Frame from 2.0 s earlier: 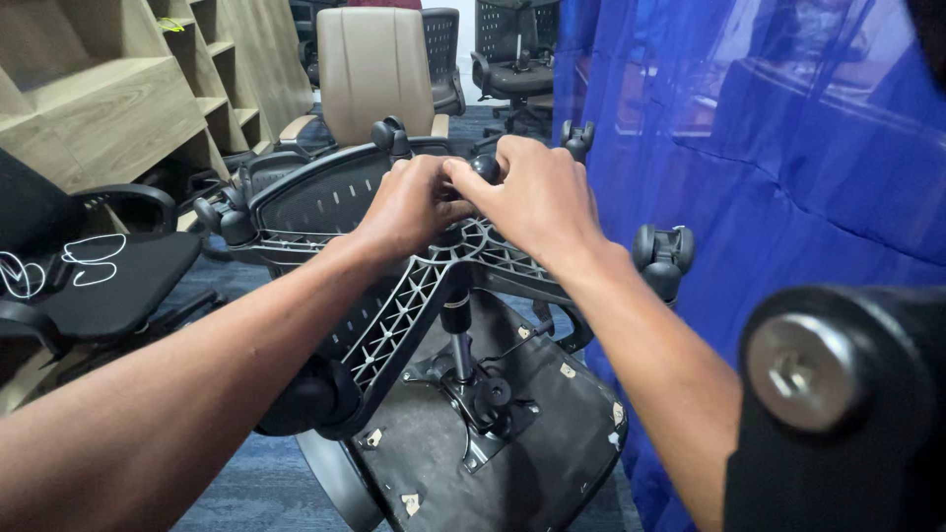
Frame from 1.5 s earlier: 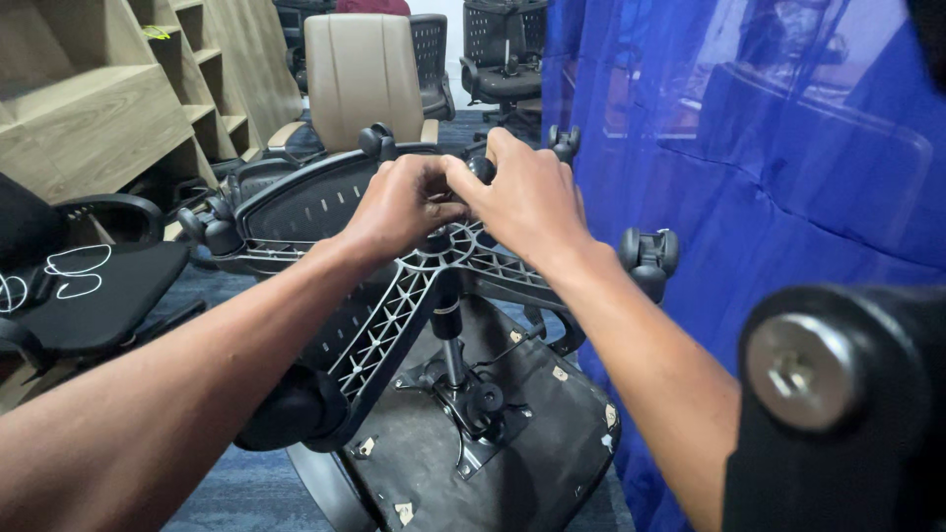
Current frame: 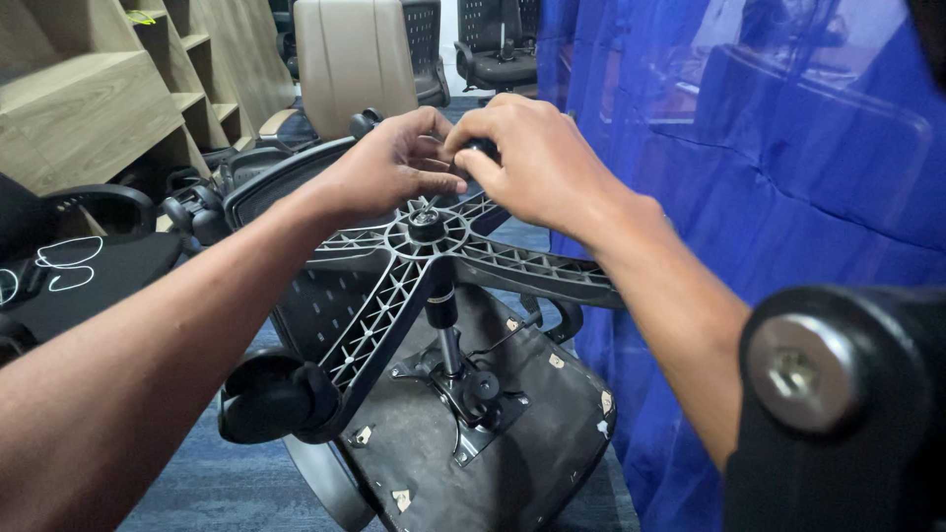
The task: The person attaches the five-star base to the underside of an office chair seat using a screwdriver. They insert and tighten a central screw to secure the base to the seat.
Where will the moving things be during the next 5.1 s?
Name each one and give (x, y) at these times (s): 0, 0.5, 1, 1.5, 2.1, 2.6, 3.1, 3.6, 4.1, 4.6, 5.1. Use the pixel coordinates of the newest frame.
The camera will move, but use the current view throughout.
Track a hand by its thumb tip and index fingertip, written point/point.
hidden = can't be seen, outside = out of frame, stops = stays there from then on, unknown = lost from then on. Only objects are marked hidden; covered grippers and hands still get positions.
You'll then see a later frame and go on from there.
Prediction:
left hand: (463, 187)/(460, 150) (460, 177)/(444, 132) (466, 197)/(461, 156) (461, 194)/(461, 165) (466, 205)/(476, 179) (462, 198)/(469, 179) (462, 194)/(454, 167) (464, 191)/(457, 165) (453, 197)/(446, 164) stops
right hand: (461, 159)/(456, 147) (469, 164)/(447, 138) (475, 154)/(455, 134) (457, 173)/(445, 149) (476, 192)/(465, 161) (478, 181)/(462, 147) (478, 185)/(469, 152) (454, 158)/(479, 148) (440, 157)/(492, 170) (437, 159)/(488, 150) (451, 182)/(475, 162)

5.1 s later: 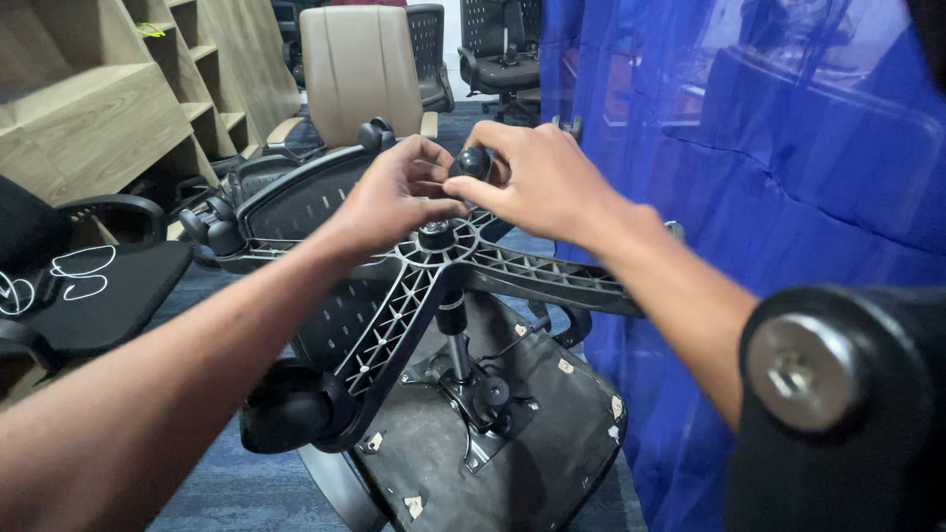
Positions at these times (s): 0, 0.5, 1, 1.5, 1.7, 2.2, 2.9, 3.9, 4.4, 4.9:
black-handled screwdriver: (467, 167) (429, 132) (406, 177) (394, 185) (410, 165) (414, 180) (396, 172) (375, 199) (429, 176) (508, 209)
left hand: (459, 207)/(450, 172) (447, 134)/(401, 125) (367, 188)/(405, 159) (374, 194)/(382, 165) (387, 168)/(411, 143) (394, 196)/(410, 165) (357, 178)/(408, 160) (361, 181)/(351, 182) (407, 176)/(404, 131) (477, 237)/(480, 212)
right hand: (458, 188)/(481, 168) (417, 153)/(448, 137) (403, 205)/(415, 193) (414, 205)/(408, 184) (414, 195)/(418, 187) (425, 211)/(421, 197) (414, 192)/(403, 164) (409, 211)/(410, 192) (419, 200)/(422, 188) (477, 221)/(501, 200)

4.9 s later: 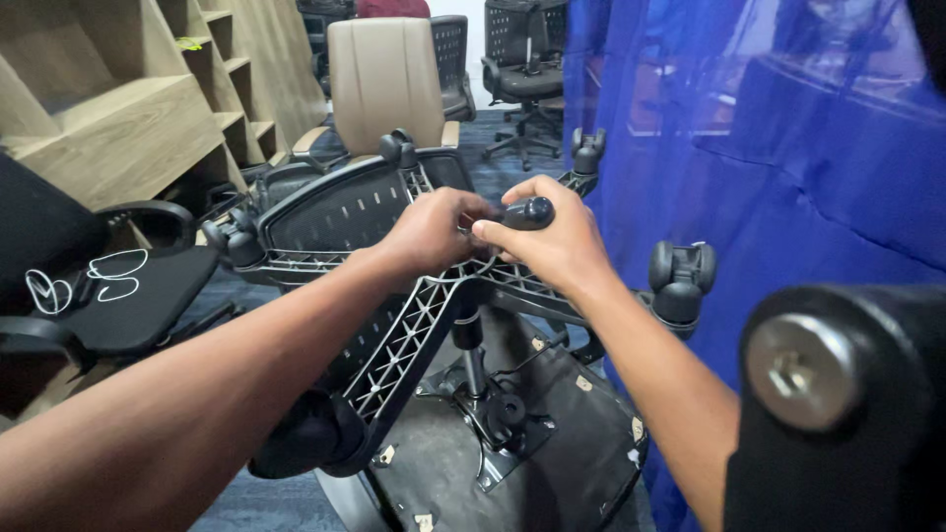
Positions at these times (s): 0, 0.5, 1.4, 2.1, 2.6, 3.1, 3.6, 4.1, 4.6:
black-handled screwdriver: (514, 217) (524, 211) (499, 229) (530, 200) (517, 188) (506, 193) (493, 182) (496, 170) (492, 170)
left hand: (485, 244)/(488, 220) (501, 235)/(488, 208) (496, 251)/(499, 219) (502, 229)/(504, 195) (504, 223)/(498, 181) (500, 226)/(491, 182) (489, 224)/(481, 173) (480, 202)/(486, 167) (491, 198)/(481, 153)
right hand: (482, 229)/(507, 208) (528, 213)/(544, 196) (500, 200)/(517, 248) (512, 202)/(552, 201) (497, 191)/(543, 210) (483, 197)/(536, 205) (480, 185)/(519, 180) (487, 181)/(508, 151) (486, 180)/(492, 152)

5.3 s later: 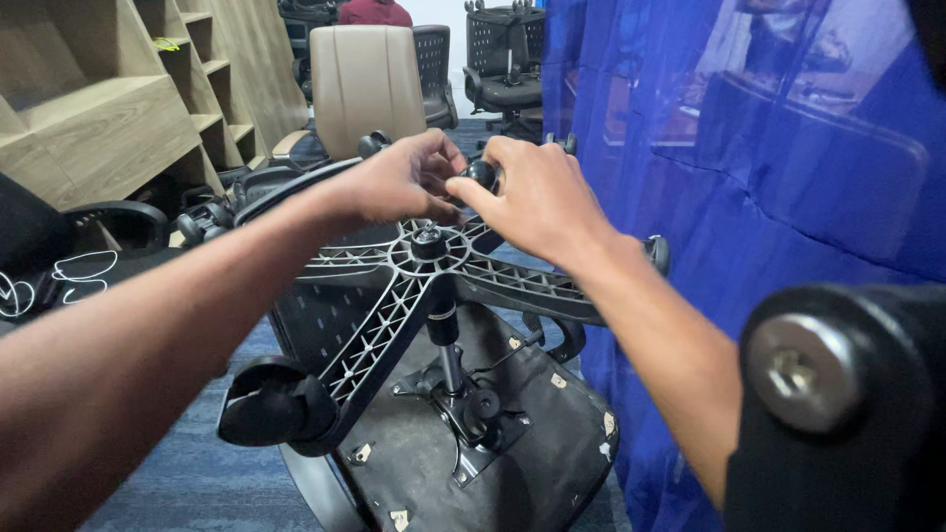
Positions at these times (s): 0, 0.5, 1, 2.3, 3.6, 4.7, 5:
black-handled screwdriver: (473, 179) (481, 187) (466, 185) (482, 181) (521, 164) (463, 154) (462, 131)
left hand: (463, 218)/(464, 174) (463, 219)/(469, 178) (469, 220)/(470, 193) (478, 213)/(477, 181) (493, 210)/(499, 189) (453, 191)/(466, 166) (458, 183)/(446, 152)
right hand: (452, 189)/(491, 176) (472, 204)/(482, 180) (458, 205)/(450, 167) (465, 191)/(493, 167) (488, 144)/(527, 126) (454, 154)/(466, 131) (437, 125)/(491, 133)

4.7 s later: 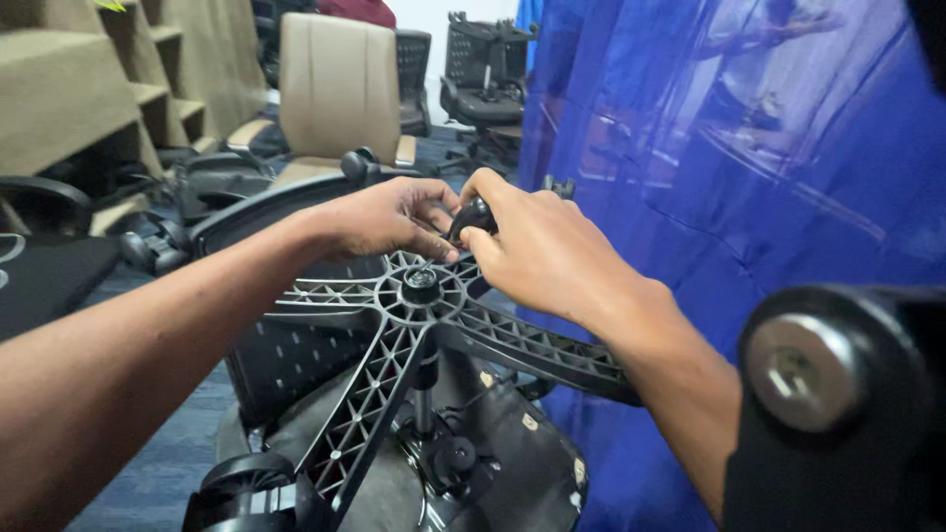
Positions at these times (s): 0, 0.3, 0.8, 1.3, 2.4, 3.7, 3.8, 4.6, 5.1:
black-handled screwdriver: (469, 222) (468, 195) (470, 209) (481, 215) (498, 244) (500, 238) (500, 236) (510, 242) (473, 259)
left hand: (453, 256)/(465, 226) (456, 244)/(445, 209) (465, 253)/(460, 213) (465, 253)/(466, 221) (476, 259)/(481, 231) (481, 283)/(474, 230) (487, 271)/(477, 221) (479, 270)/(478, 248) (471, 311)/(430, 301)
right hand: (467, 233)/(477, 203) (448, 195)/(501, 202) (456, 184)/(507, 212) (476, 219)/(493, 197) (481, 250)/(487, 223) (477, 224)/(516, 261) (478, 226)/(517, 268) (499, 242)/(515, 255) (474, 220)/(518, 263)

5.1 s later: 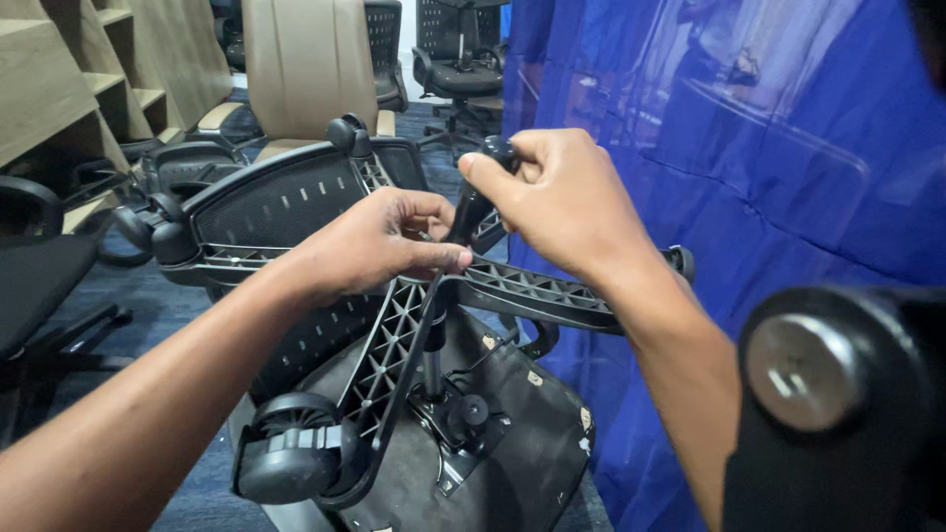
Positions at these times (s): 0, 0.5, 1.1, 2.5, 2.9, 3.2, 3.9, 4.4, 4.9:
black-handled screwdriver: (471, 204) (449, 184) (450, 210) (412, 199) (428, 206) (425, 205) (428, 198) stops
left hand: (472, 257)/(431, 250) (458, 230)/(445, 224) (465, 266)/(446, 262) (407, 221)/(414, 175) (451, 170)/(415, 169) (438, 183)/(454, 157) (444, 176)/(438, 165) (441, 187)/(467, 161) (440, 182)/(464, 153)
right hand: (471, 163)/(515, 205) (441, 149)/(475, 165) (439, 193)/(485, 209) (410, 176)/(404, 144) (406, 243)/(409, 234) (394, 251)/(414, 261) (419, 236)/(422, 229) (419, 232)/(415, 216) (417, 238)/(416, 203)

